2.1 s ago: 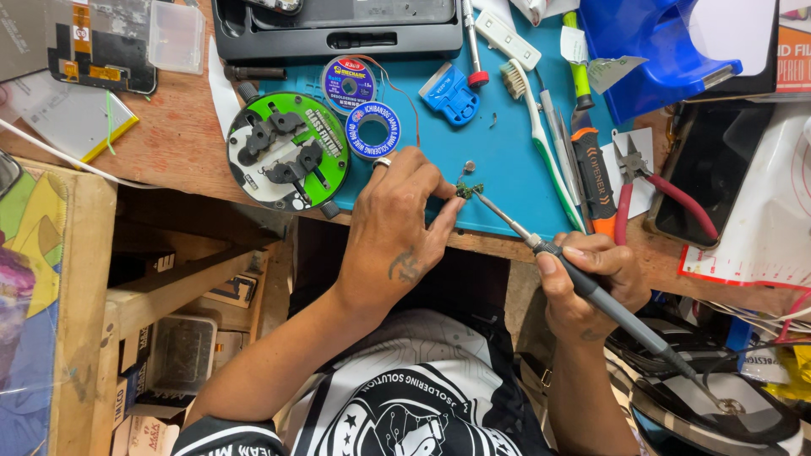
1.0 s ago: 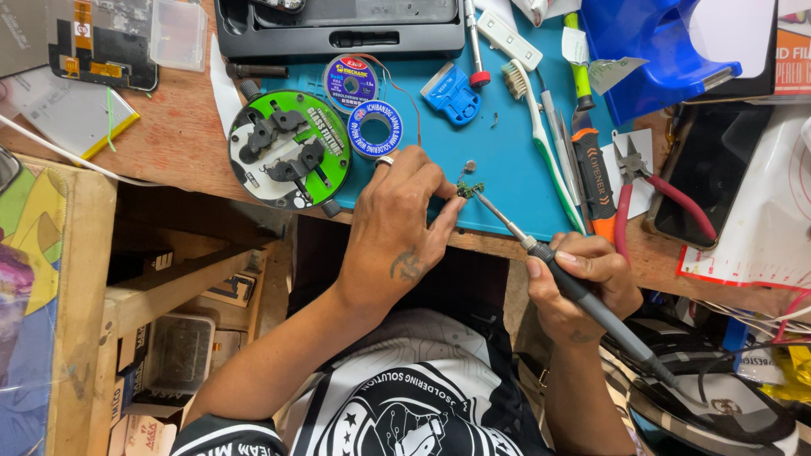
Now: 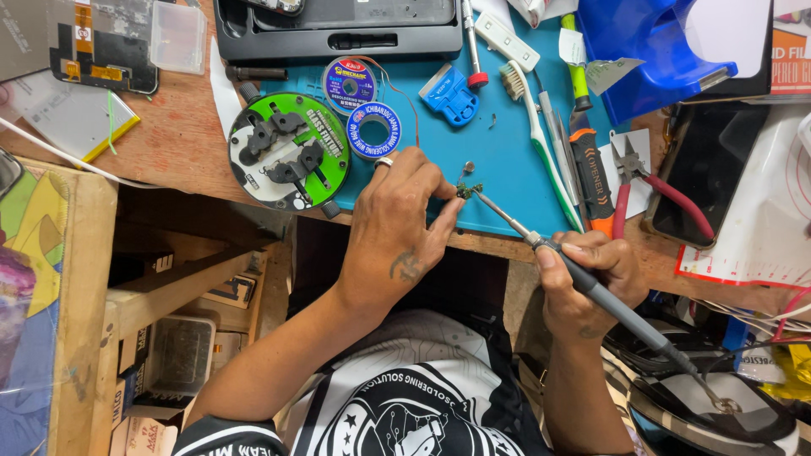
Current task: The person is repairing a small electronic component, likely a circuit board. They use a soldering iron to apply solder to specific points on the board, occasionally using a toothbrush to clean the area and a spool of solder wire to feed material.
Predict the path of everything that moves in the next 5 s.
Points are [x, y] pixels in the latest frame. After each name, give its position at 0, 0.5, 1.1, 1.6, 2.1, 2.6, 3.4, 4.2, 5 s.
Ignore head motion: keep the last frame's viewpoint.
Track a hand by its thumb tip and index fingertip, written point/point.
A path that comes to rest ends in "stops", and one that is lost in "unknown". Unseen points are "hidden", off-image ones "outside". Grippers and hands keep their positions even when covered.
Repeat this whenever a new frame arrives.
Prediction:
left hand: [457, 206]/[445, 198] [457, 205]/[446, 198] [457, 204]/[446, 197] [456, 203]/[446, 195] [455, 203]/[447, 196] [456, 203]/[448, 196] [456, 204]/[446, 196] [458, 204]/[448, 199] [473, 211]/[459, 202]
right hand: [545, 248]/[572, 258] [554, 243]/[579, 256] [555, 243]/[580, 256] [557, 243]/[584, 251] [557, 244]/[584, 251] [556, 246]/[582, 257] [557, 247]/[582, 258] [559, 241]/[586, 252] [566, 249]/[591, 258]

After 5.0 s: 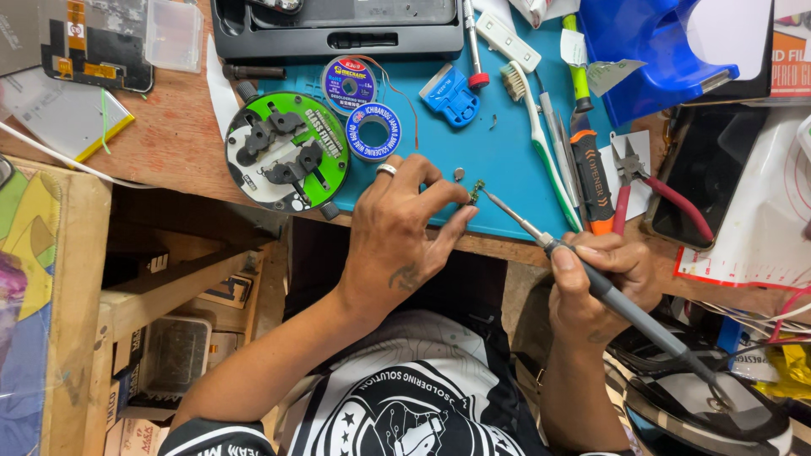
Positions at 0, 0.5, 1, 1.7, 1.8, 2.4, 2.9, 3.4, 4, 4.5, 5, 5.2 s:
grey soldering iron: [601, 288] [591, 289] [593, 283] [598, 283] [598, 283] [598, 283] [595, 283] [614, 284] [614, 278] [603, 284] stops

